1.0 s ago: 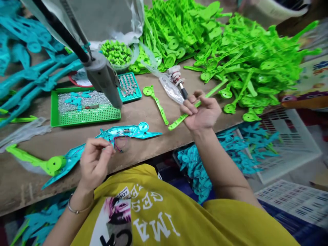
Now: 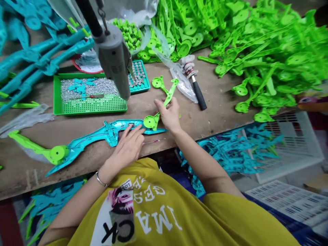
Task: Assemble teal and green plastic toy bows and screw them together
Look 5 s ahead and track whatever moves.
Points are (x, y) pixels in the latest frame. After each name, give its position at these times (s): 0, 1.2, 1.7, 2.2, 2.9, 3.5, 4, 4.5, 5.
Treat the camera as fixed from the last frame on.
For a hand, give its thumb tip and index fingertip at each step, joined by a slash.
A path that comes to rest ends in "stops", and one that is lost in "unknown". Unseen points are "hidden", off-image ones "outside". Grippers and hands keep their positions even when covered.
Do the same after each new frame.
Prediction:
teal bow body: (111, 132) (111, 132) (111, 131) (105, 134) (103, 136) (103, 137) (104, 139) (105, 137) (105, 136)
green bow limb half: (165, 103) (163, 106) (166, 111) (153, 106) (156, 113) (160, 118) stops
green bow limb half: (165, 90) (165, 90) (165, 90) (165, 90) (162, 76) (166, 79) stops
left hand: (142, 142)/(144, 143) (141, 141)/(144, 142) (141, 141)/(144, 143) (135, 145)/(139, 147) (134, 146)/(137, 149) (137, 147)/(140, 149) (147, 142)/(150, 143) (151, 123)/(152, 124) (158, 128)/(154, 128)
right hand: (157, 98)/(163, 99) (152, 103)/(165, 104) (159, 108)/(169, 117) (146, 134)/(152, 127) (169, 87)/(164, 82) (165, 118)/(162, 118) (165, 140)/(167, 131) (160, 123)/(161, 117) (157, 124)/(163, 117)

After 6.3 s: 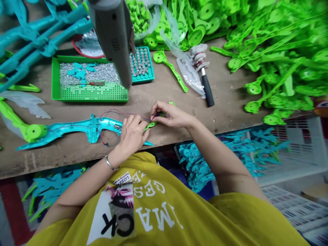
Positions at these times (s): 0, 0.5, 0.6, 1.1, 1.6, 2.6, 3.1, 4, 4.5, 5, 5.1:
left hand: (149, 129)/(147, 126) (148, 135)/(151, 132) (147, 134)/(152, 130) (146, 134)/(152, 125) (145, 133)/(153, 126) (150, 129)/(149, 129) (147, 129)/(152, 123) (146, 131)/(151, 123) (148, 132)/(153, 127) (148, 131)/(150, 129) (148, 131)/(150, 129)
right hand: (153, 120)/(154, 116) (150, 122)/(151, 119) (150, 122)/(151, 119) (151, 122)/(150, 117) (159, 126)/(152, 114) (155, 126)/(151, 128) (158, 124)/(156, 122) (157, 120)/(160, 122) (165, 117)/(166, 116) (166, 115)/(166, 113) (166, 116)/(166, 113)

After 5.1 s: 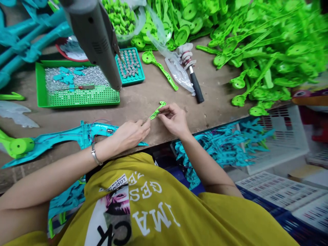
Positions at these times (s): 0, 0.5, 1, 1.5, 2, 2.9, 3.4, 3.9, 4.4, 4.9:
right hand: (159, 115)/(159, 112) (158, 117)/(158, 117) (159, 116)/(157, 117) (162, 113)/(159, 115) (161, 113)/(159, 114) (159, 113)/(162, 112) (159, 113)/(162, 111) (158, 113)/(160, 113) (158, 121)/(155, 123) (161, 120)/(157, 115)

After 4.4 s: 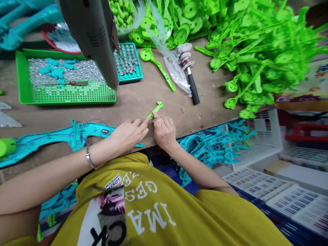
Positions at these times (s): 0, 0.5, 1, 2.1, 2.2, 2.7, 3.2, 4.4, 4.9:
left hand: (139, 133)/(141, 132) (133, 133)/(143, 125) (133, 133)/(143, 123) (134, 132)/(143, 124) (134, 132)/(143, 123) (135, 134)/(135, 116) (131, 135)/(128, 130) (132, 130)/(131, 132) (128, 129)/(127, 131)
right hand: (155, 122)/(152, 124) (158, 121)/(154, 116) (160, 118)/(158, 114) (157, 116)/(152, 115) (157, 116)/(152, 115) (156, 119)/(154, 117) (143, 128)/(141, 128) (142, 128)/(139, 129) (142, 129)/(137, 128)

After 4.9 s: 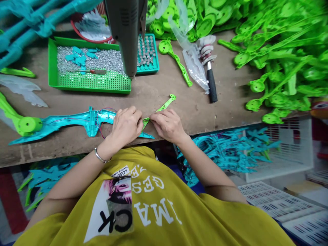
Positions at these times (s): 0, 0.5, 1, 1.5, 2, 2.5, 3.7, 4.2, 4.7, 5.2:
left hand: (140, 119)/(138, 121) (140, 120)/(140, 123) (138, 120)/(139, 121) (139, 120)/(139, 121) (136, 121)/(137, 122) (135, 118)/(136, 121) (126, 121)/(127, 122) (125, 119)/(125, 123) stops
right hand: (153, 120)/(149, 119) (155, 120)/(149, 120) (155, 122)/(149, 119) (154, 121)/(147, 120) (148, 122)/(146, 122) (150, 123)/(144, 122) (144, 126)/(138, 126) (136, 127)/(132, 122) stops

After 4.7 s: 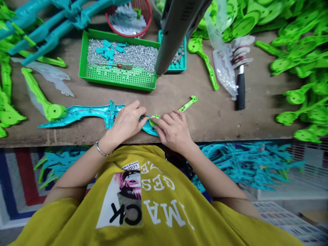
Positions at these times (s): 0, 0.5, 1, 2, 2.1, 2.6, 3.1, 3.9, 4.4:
teal bow body: (111, 114) (111, 114) (110, 113) (106, 113) (107, 111) (91, 108) (83, 109) (85, 111) (88, 110)
green bow limb half: (176, 112) (176, 112) (177, 112) (176, 112) (176, 111) (158, 113) (154, 115) stops
translucent plastic blade: (225, 74) (225, 74) (225, 74) (225, 74) (225, 74) (225, 74) (225, 74) (217, 71) (230, 71)
left hand: (146, 117)/(144, 118) (145, 116)/(143, 119) (136, 119)/(140, 120) (139, 115)/(139, 111) (139, 115)/(140, 110) (120, 109)/(122, 105) (113, 109)/(118, 109) (111, 124)/(116, 122) (144, 120)/(146, 113)
right hand: (155, 126)/(152, 121) (155, 126)/(151, 120) (157, 125)/(146, 118) (157, 126)/(145, 119) (153, 129)/(144, 120) (131, 130)/(126, 119) (226, 76)/(227, 67) (220, 89)/(225, 75) (200, 96)/(216, 91)

